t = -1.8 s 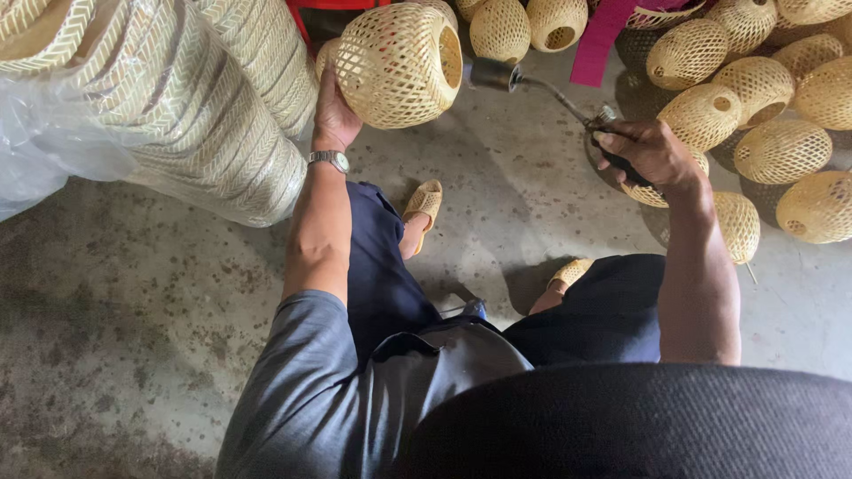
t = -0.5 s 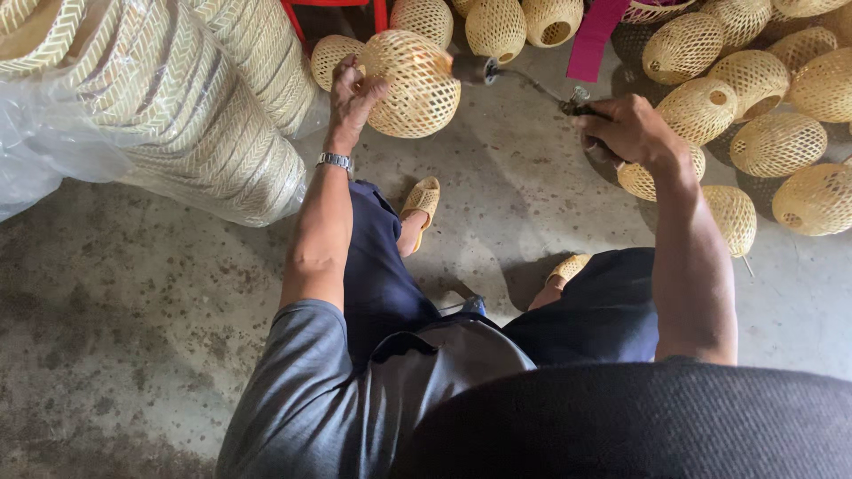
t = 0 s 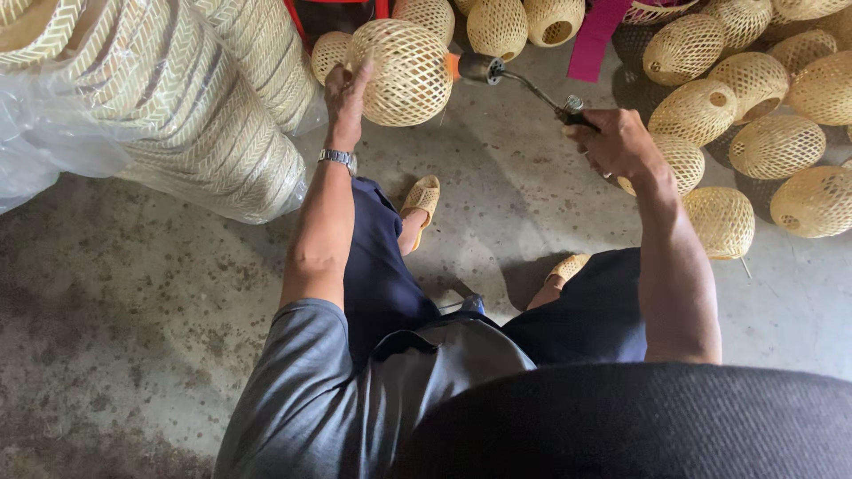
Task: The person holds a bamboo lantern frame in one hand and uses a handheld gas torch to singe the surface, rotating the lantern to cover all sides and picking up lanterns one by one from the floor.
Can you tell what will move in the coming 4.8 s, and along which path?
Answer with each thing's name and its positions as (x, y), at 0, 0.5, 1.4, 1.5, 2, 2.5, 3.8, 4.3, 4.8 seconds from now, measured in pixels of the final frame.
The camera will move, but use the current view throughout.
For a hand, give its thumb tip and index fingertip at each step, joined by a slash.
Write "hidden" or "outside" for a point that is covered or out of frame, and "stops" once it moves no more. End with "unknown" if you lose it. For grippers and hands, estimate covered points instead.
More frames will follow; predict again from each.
handheld gas torch: (539, 93) (516, 105) (524, 100) (528, 97) (507, 121) (535, 87) (566, 103) (558, 103) (588, 56)
woven bamboo lantern frame: (398, 73) (403, 77) (400, 69) (400, 64) (391, 50) (389, 50) (400, 61) (414, 69) (479, 129)
left hand: (367, 65)/(359, 82) (353, 65)/(363, 65) (346, 71)/(365, 79) (346, 71)/(365, 77) (337, 70)/(371, 76) (331, 61)/(367, 61) (347, 67)/(374, 59) (356, 62)/(367, 73) (456, 149)/(455, 125)
right hand: (569, 132)/(567, 129) (554, 148)/(560, 141) (554, 141)/(563, 132) (552, 144)/(558, 134) (545, 156)/(552, 147) (568, 141)/(576, 136) (603, 146)/(603, 139) (594, 149)/(596, 153) (584, 118)/(598, 140)

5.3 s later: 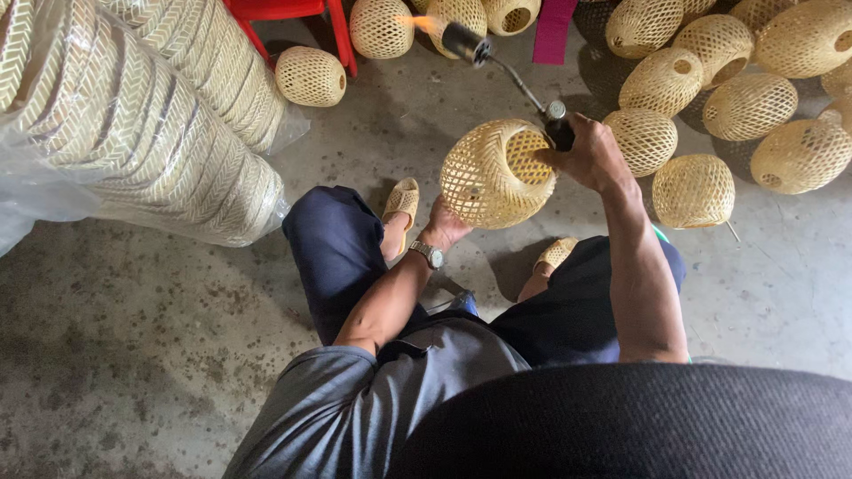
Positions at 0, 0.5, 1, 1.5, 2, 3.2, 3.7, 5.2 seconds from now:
handheld gas torch: (522, 87) (534, 103) (582, 79) (509, 119) (514, 114) (555, 86) (570, 85) (514, 103)
woven bamboo lantern frame: (497, 173) (524, 177) (463, 104) (414, 68) (389, 57) (386, 54) (394, 60) (401, 83)
left hand: (460, 183)/(475, 184) (523, 204)/(537, 173) (465, 127)/(448, 129) (386, 84)/(387, 100) (342, 83)/(357, 79) (349, 87)/(378, 81) (345, 84)/(372, 74) (377, 85)/(383, 83)
right hand: (538, 159)/(561, 138) (558, 155)/(572, 139) (590, 129)/(601, 127) (549, 161)/(563, 154) (558, 160)/(571, 154) (590, 138)/(597, 142) (601, 137)/(603, 146) (553, 138)/(559, 128)

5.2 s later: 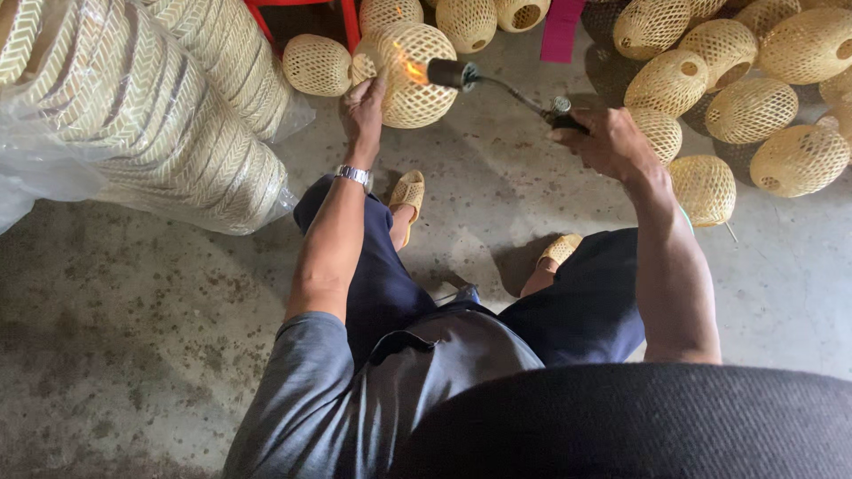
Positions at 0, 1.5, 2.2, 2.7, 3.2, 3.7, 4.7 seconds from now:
handheld gas torch: (519, 97) (549, 92) (567, 71) (538, 110) (518, 126) (577, 91) (685, 41)
woven bamboo lantern frame: (406, 75) (402, 71) (401, 67) (398, 56) (406, 60) (414, 118) (716, 2)
left hand: (383, 76)/(389, 74) (341, 78)/(356, 68) (346, 87)/(369, 79) (353, 89)/(371, 81) (357, 81)/(373, 82) (357, 74)/(361, 100) (598, 97)/(598, 84)
right hand: (558, 133)/(564, 123) (591, 137)/(599, 130) (600, 120)/(610, 122) (575, 152)/(579, 142) (561, 156)/(566, 147) (606, 132)/(611, 134) (671, 103)/(682, 119)

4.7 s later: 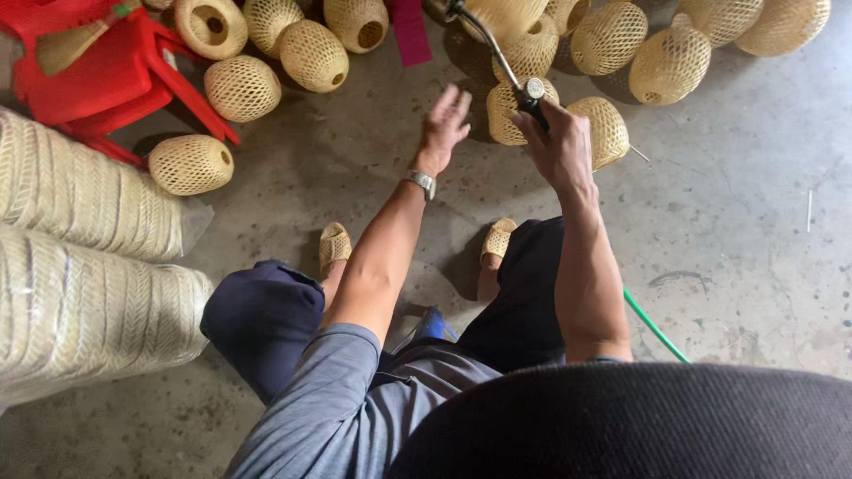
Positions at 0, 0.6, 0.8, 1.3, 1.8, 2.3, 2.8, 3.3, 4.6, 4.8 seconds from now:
handheld gas torch: (498, 56) (606, 17) (619, 11) outside outside outside outside (533, 19) (381, 112) (381, 108)
woven bamboo lantern frame: (355, 20) (355, 20) (355, 20) (355, 20) (355, 20) outside (379, 43) (335, 140) (232, 119) (236, 120)
left hand: (464, 108)/(460, 93) (408, 194)/(398, 206) (393, 187)/(383, 202) (387, 141)/(384, 145) (355, 31)/(363, 34) (318, 6)/(341, 11) (378, 49)/(376, 58) (355, 138)/(347, 145) (172, 146)/(181, 135) (169, 146)/(186, 139)
right hand: (513, 115)/(531, 122) (598, 83)/(598, 93) (606, 80)/(608, 99) (624, 49)/(619, 66) (634, 54)/(626, 80) (666, 97)/(655, 120) (615, 48)/(615, 60) (547, 75)/(553, 83) (435, 152)/(444, 146) (433, 152)/(433, 141)

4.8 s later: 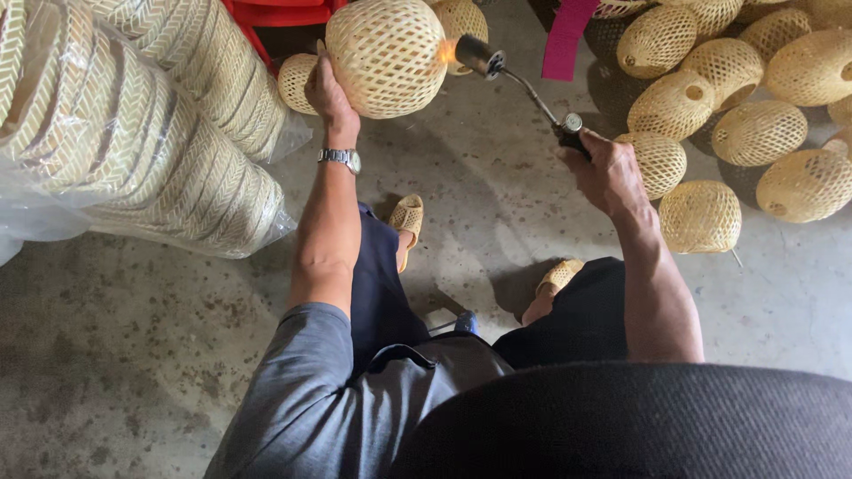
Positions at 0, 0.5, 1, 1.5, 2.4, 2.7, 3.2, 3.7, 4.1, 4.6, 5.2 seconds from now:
handheld gas torch: (535, 97) (543, 111) (553, 109) (550, 112) (554, 122) (571, 122) (542, 127) (534, 134) (566, 121) (558, 122) (545, 127)
woven bamboo lantern frame: (385, 57) (387, 68) (388, 80) (387, 51) (390, 58) (397, 86) (406, 97) (400, 75) (398, 84) (406, 95) (408, 90)
left hand: (321, 55)/(335, 56) (319, 54)/(331, 50) (323, 60)/(348, 51) (325, 63)/(348, 47) (328, 58)/(350, 47) (336, 56)/(359, 49) (360, 60)/(370, 76) (347, 70)/(362, 66) (344, 66)/(364, 61) (349, 60)/(358, 63) (353, 61)/(360, 74)
right hand: (564, 156)/(566, 146) (576, 166)/(582, 165) (584, 162)/(590, 175) (580, 168)/(585, 167) (587, 176)/(588, 177) (602, 171)/(605, 185) (577, 173)/(581, 174) (571, 180)/(576, 181) (595, 174)/(599, 184) (592, 173)/(594, 183) (585, 173)/(587, 175)

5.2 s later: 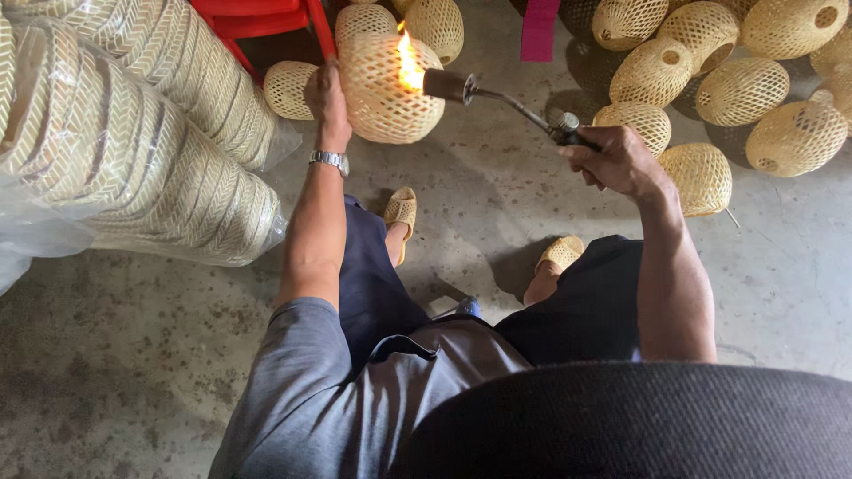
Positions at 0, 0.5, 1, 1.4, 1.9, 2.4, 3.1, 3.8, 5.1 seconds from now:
handheld gas torch: (522, 108) (583, 36) (573, 38) (573, 55) (577, 61) (549, 33) (427, 89) (448, 85) (445, 110)
woven bamboo lantern frame: (390, 88) (472, 125) (499, 135) (507, 135) (518, 131) (378, 85) (310, 66) (315, 68) (318, 68)
left hand: (330, 63)/(338, 76) (452, 139)/(456, 121) (486, 136)/(506, 122) (456, 151)/(476, 136) (461, 176)/(461, 148) (366, 106)/(363, 104) (315, 93)/(301, 89) (287, 91)/(296, 90) (282, 107)/(315, 105)
right hand: (565, 149)/(568, 151) (574, 102)/(578, 109) (579, 91)/(571, 103) (572, 105)/(569, 108) (575, 109)/(576, 110) (556, 90)/(560, 107) (473, 135)/(481, 121) (481, 134)/(491, 127) (479, 145)/(486, 135)

